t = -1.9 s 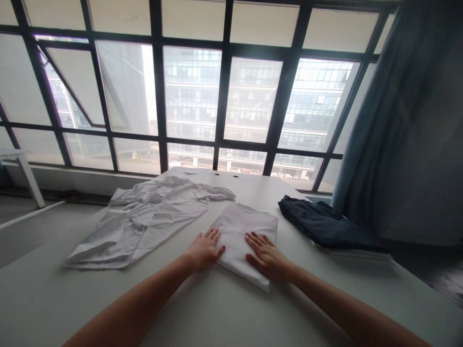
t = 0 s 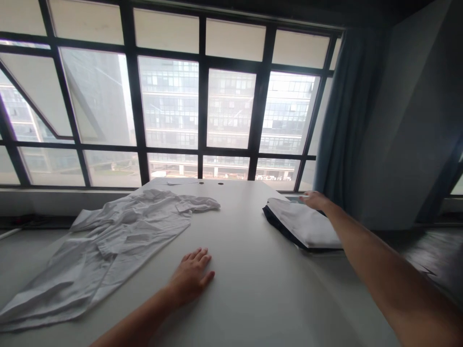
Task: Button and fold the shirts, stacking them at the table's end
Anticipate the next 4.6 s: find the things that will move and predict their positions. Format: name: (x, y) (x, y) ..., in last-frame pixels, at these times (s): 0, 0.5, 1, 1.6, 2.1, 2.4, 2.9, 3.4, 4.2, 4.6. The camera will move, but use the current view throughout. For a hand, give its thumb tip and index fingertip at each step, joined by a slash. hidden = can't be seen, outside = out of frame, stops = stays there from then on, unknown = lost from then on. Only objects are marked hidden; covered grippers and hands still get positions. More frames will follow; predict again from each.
folded white shirt: (310, 224) (320, 235) stops
white long-sleeved button-up shirt: (116, 241) (113, 242) (149, 267) (179, 260) (184, 263) (189, 258) (208, 266) (203, 253) (196, 269) (196, 271)
left hand: (212, 272)/(212, 258) (154, 243)/(147, 244) (204, 286)/(204, 292) (207, 272)/(204, 274) (175, 262)/(180, 256) (169, 285)/(169, 249) (187, 269)/(188, 249) (185, 248)/(189, 240) (168, 272)/(161, 273) (147, 277)/(152, 281)
right hand: (295, 195)/(301, 195) (229, 271)/(223, 265) (233, 246)/(231, 246) (236, 210)/(235, 212) (271, 198)/(273, 193) (212, 255)/(216, 234) (240, 238)/(243, 233) (228, 242)/(229, 231) (230, 276)/(218, 278) (249, 259)/(247, 268)

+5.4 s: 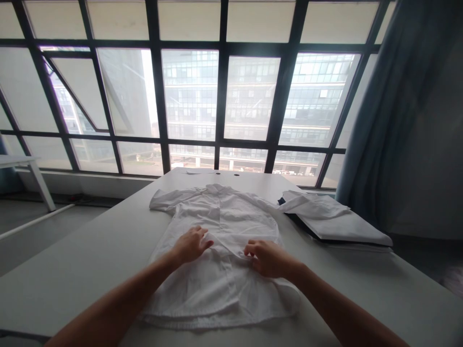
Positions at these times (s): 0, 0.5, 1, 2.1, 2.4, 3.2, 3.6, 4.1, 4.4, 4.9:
left hand: (212, 242)/(209, 234) (217, 280)/(219, 285) (185, 265)/(194, 234) (223, 223)/(221, 228) (224, 227)/(221, 231) (226, 224)/(225, 229) (226, 223)/(226, 230) (226, 222)/(224, 230) (227, 222)/(222, 231) (226, 222)/(222, 235)
right hand: (257, 261)/(245, 260) (291, 269)/(290, 274) (267, 264)/(257, 242) (229, 234)/(231, 233) (226, 227)/(230, 228) (228, 227)/(225, 230) (228, 226)/(225, 230) stops

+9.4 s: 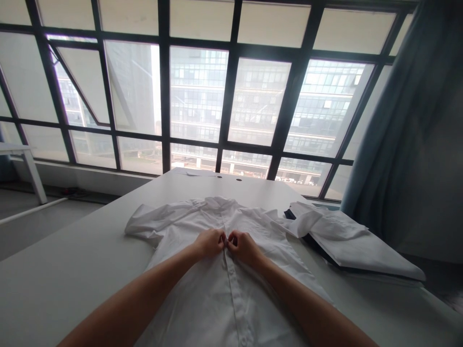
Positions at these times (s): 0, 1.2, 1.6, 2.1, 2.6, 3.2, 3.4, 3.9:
left hand: (222, 243)/(225, 243) (231, 240)/(226, 247) (233, 240)/(225, 247) (232, 239)/(226, 246) (231, 234)/(227, 246) (225, 240)/(224, 243) (225, 239)/(224, 244) (225, 242)/(223, 231)

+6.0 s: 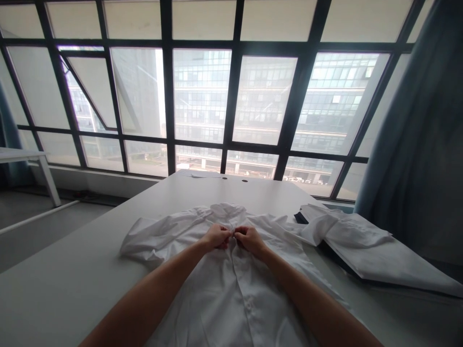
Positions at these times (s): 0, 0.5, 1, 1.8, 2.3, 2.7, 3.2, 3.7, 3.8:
white long-sleeved button-up shirt: (237, 272) (237, 275) (236, 276) (237, 276) (237, 275) (237, 275) (232, 282) (231, 280) (232, 273)
left hand: (235, 233)/(231, 238) (237, 233)/(233, 238) (235, 234)/(233, 239) (234, 232)/(231, 239) (232, 232)/(231, 237) (230, 232)/(228, 232) (230, 243)/(229, 230) (220, 226)/(214, 229) (220, 219)/(220, 214)
right hand: (234, 235)/(233, 238) (234, 234)/(234, 240) (236, 236)/(233, 239) (231, 236)/(231, 238) (234, 234)/(237, 241) (234, 233)/(233, 240) (244, 243)/(252, 234) (244, 224)/(248, 228) (243, 215)/(243, 216)

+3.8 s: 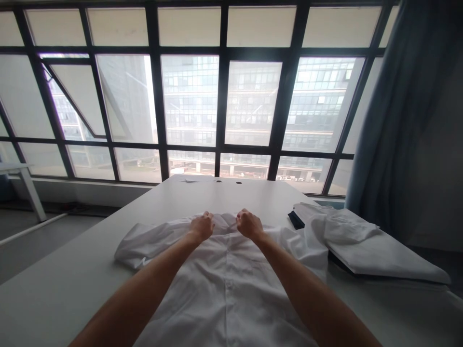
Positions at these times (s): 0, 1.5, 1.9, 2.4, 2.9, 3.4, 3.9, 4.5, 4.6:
left hand: (214, 224)/(214, 219) (221, 223)/(216, 210) (221, 218)/(219, 214) (222, 224)/(221, 224) (214, 218)/(214, 221) (214, 217)/(214, 207) (220, 227)/(221, 214) (214, 221)/(222, 222) (220, 223)/(229, 224)
right hand: (237, 219)/(236, 219) (243, 233)/(251, 218) (254, 222)/(252, 223) (248, 221)/(248, 224) (248, 222)/(251, 231) (247, 226)/(253, 232) (251, 216)/(253, 219) (255, 223)/(251, 211) (255, 225)/(251, 211)

